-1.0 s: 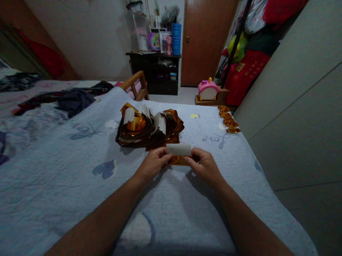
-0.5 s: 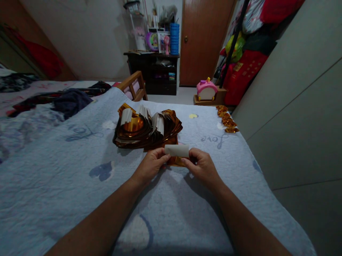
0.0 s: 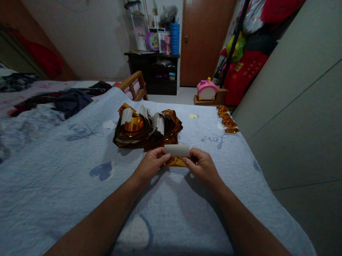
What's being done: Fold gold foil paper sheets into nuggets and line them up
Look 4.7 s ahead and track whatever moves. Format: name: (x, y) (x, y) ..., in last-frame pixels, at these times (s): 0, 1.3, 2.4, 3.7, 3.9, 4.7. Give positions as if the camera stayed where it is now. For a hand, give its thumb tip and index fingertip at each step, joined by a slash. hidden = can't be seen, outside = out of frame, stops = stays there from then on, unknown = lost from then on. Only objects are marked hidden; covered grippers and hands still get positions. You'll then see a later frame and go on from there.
left hand: (173, 155)/(174, 153) (175, 160)/(170, 166) (170, 151)/(168, 156) (173, 151)/(169, 154) (174, 151)/(170, 154) (175, 155)/(171, 158)
right hand: (184, 159)/(185, 162) (180, 158)/(178, 156) (183, 156)/(182, 159) (185, 159)/(189, 164) (185, 160)/(189, 165) (186, 156)/(187, 159)

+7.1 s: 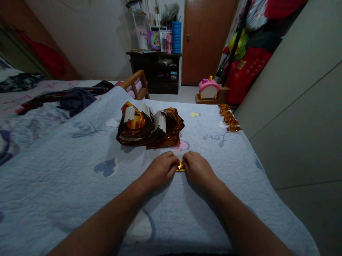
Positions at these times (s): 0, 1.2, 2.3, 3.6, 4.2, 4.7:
gold foil sheet with white backing: (181, 164) (181, 162) (181, 162) (180, 157) (178, 161) (178, 162)
left hand: (175, 166)/(178, 168) (173, 168)/(176, 167) (174, 171)/(177, 170) (171, 159)/(174, 159) (169, 158)/(174, 159) (167, 156)/(171, 157)
right hand: (185, 162)/(184, 165) (188, 167)/(192, 158) (192, 168)/(186, 167) (187, 162)/(187, 164) (185, 170)/(183, 173) (188, 164)/(184, 168)

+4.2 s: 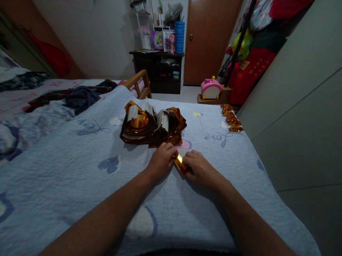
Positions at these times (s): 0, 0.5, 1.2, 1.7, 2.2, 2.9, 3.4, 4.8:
left hand: (171, 157)/(176, 158) (169, 154)/(173, 156) (169, 172)/(182, 169) (176, 170)/(182, 169) (175, 169)/(179, 170) (176, 167)/(178, 170) (179, 165)/(177, 168) (178, 164)/(176, 166)
right hand: (187, 169)/(185, 172) (190, 164)/(186, 167) (194, 168)/(188, 169) (199, 166)/(191, 162) (197, 160)/(195, 166) (185, 170)/(182, 172) (186, 165)/(185, 171) (186, 162)/(186, 167)

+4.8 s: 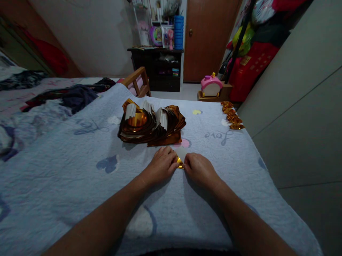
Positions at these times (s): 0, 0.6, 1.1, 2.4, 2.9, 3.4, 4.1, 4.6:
gold foil sheet with white backing: (180, 159) (180, 158) (181, 157) (181, 157) (181, 158) (185, 153) (185, 162) (184, 166)
left hand: (178, 162)/(175, 165) (180, 161)/(175, 164) (179, 161)/(176, 163) (178, 166)/(181, 145) (180, 163)/(178, 139) (183, 159)/(183, 154) (183, 160)/(182, 149) (182, 160)/(182, 155)
right hand: (185, 161)/(186, 166) (182, 162)/(185, 161) (180, 162)/(185, 156) (183, 166)/(185, 151) (185, 164)/(182, 164) (181, 163)/(183, 160) (188, 154)/(189, 156) (188, 155)/(185, 157)

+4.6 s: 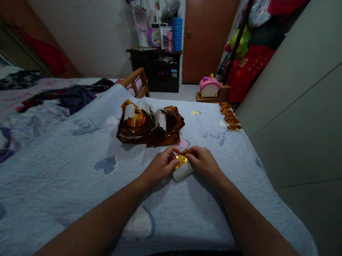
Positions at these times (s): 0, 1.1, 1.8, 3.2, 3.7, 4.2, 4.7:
left hand: (180, 160)/(181, 155) (179, 161)/(180, 159) (180, 161)/(181, 159) (181, 165)/(183, 163) stops
right hand: (186, 155)/(184, 157) (187, 157)/(183, 159) (186, 159)/(183, 162) (189, 156)/(184, 159) (186, 154)/(187, 151) (186, 155)/(185, 147) (189, 156)/(183, 142)

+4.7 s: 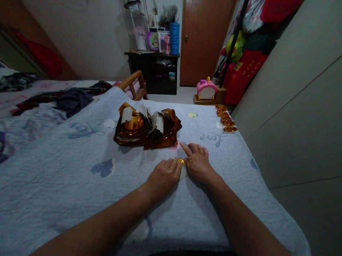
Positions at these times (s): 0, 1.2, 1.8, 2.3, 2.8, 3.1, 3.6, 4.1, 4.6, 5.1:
folded gold foil nugget: (230, 129) (230, 129) (230, 129) (232, 128) (225, 128) (220, 127) (217, 126) (233, 129) (232, 127) (230, 127)
right hand: (187, 158)/(181, 144) (185, 158)/(180, 143) (210, 141)/(215, 134) (214, 135)/(220, 126) unknown

